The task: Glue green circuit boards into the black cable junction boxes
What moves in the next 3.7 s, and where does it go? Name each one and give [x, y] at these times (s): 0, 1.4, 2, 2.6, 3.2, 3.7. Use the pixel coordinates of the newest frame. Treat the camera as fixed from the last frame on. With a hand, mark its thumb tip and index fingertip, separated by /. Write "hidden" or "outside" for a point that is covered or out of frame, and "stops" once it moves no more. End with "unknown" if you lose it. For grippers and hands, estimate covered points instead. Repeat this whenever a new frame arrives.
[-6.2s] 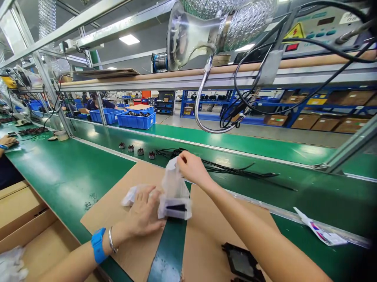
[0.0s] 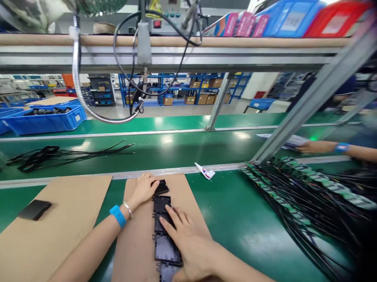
black junction box: [169, 273] hidden hidden hidden outside outside
round green circuit board with cables: hidden outside [224, 137] [159, 115] [96, 165] [54, 168]
round green circuit board with cables: hidden outside [230, 147] [166, 138] [130, 160] [102, 159]
round green circuit board with cables: hidden outside [272, 165] [180, 163] [158, 164] [120, 164]
round green circuit board with cables: hidden hidden [321, 184] [194, 189] [194, 171] [142, 171]
round green circuit board with cables: hidden hidden hidden [203, 213] [228, 173] [173, 172]
left hand: [158, 182]/[157, 182] [176, 182]/[172, 180] [248, 153]/[211, 142] [161, 114]/[162, 108] [106, 134]/[117, 136] [76, 127]/[92, 129]
right hand: outside/[160, 216] outside [271, 195]/[297, 179] [257, 281]/[214, 233] [340, 160]/[299, 129] [281, 112]/[315, 130]

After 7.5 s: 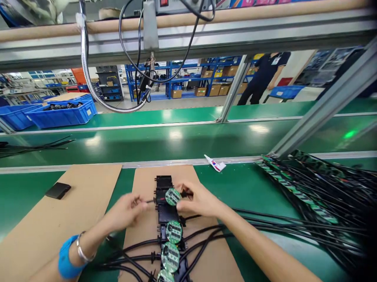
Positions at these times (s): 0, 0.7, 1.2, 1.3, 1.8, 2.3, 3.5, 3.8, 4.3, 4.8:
round green circuit board with cables: [173, 197] [166, 182] stops
round green circuit board with cables: [174, 232] [174, 232] [170, 206] [167, 193] [165, 190] stops
round green circuit board with cables: [170, 256] [170, 256] [170, 256] [170, 256] [170, 256] [165, 209] [174, 213] stops
round green circuit board with cables: [166, 277] [166, 277] [166, 277] [166, 277] [166, 277] [166, 277] [162, 281] outside [169, 231] [168, 230]
left hand: [147, 201]/[144, 206] [146, 192]/[145, 192] [148, 212]/[145, 218] [147, 199]/[145, 204] [157, 258]/[154, 240] [155, 218]/[153, 214] outside/[151, 275] outside/[154, 269] [156, 234]/[154, 227] outside/[149, 281]
right hand: [178, 202]/[178, 193] [180, 187]/[178, 189] [177, 213]/[174, 203] [181, 197]/[180, 197] [170, 250]/[175, 239] [185, 224]/[184, 220] outside/[168, 273] outside [191, 227]/[193, 236] [195, 272]/[196, 273]

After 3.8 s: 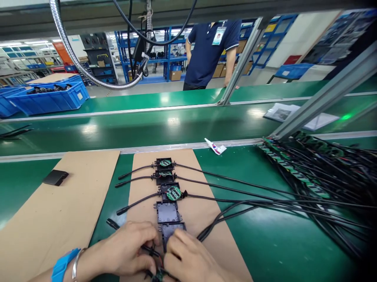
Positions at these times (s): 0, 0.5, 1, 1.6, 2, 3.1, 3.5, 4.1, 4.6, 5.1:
white glue tube: [216, 147] [216, 147] [216, 147] [216, 147] [216, 147] [172, 164] [168, 169] [167, 174] [164, 167] [169, 166]
round green circuit board with cables: [159, 274] [170, 212] stops
round green circuit board with cables: [157, 279] [159, 277] [161, 275] [170, 241] [164, 244] hidden hidden hidden hidden hidden
left hand: [158, 267]/[156, 246] [158, 215]/[155, 209] [146, 263]/[152, 256] [144, 236]/[145, 243] [146, 222]/[147, 220] [169, 163]/[167, 174] [169, 168]/[172, 177] [171, 169]/[168, 167] [171, 162]/[168, 163] [175, 171]/[174, 168]
right hand: [164, 270]/[172, 265] [192, 208]/[194, 216] [196, 246]/[197, 247] [208, 232]/[211, 243] [213, 163]/[213, 168] [172, 162]/[172, 169] [170, 166]/[174, 176] [171, 172]/[178, 179] [165, 188]/[164, 173] [171, 174]/[174, 170]

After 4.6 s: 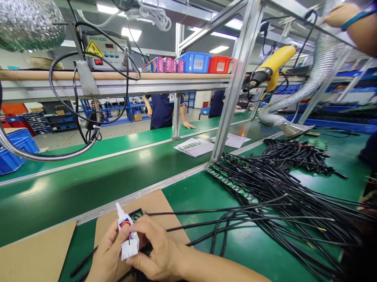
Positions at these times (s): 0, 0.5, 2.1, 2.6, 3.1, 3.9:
white glue tube: [127, 231] [132, 227] [182, 198] [193, 209] [193, 209] hidden
laminated instruction sheet: hidden hidden hidden outside [194, 173] hidden
left hand: [131, 224]/[131, 223] [135, 235]/[138, 227] [188, 201]/[185, 200] unknown
right hand: [128, 265]/[126, 241] [134, 239]/[138, 230] unknown

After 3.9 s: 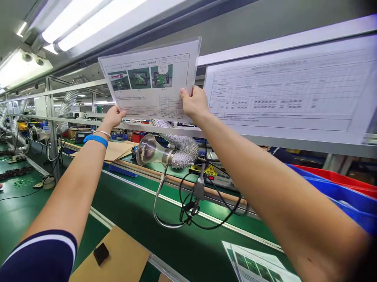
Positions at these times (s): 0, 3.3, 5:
laminated instruction sheet: [152, 82] [159, 100] hidden
right hand: [181, 89]/[181, 94] [181, 89]/[187, 81] unknown

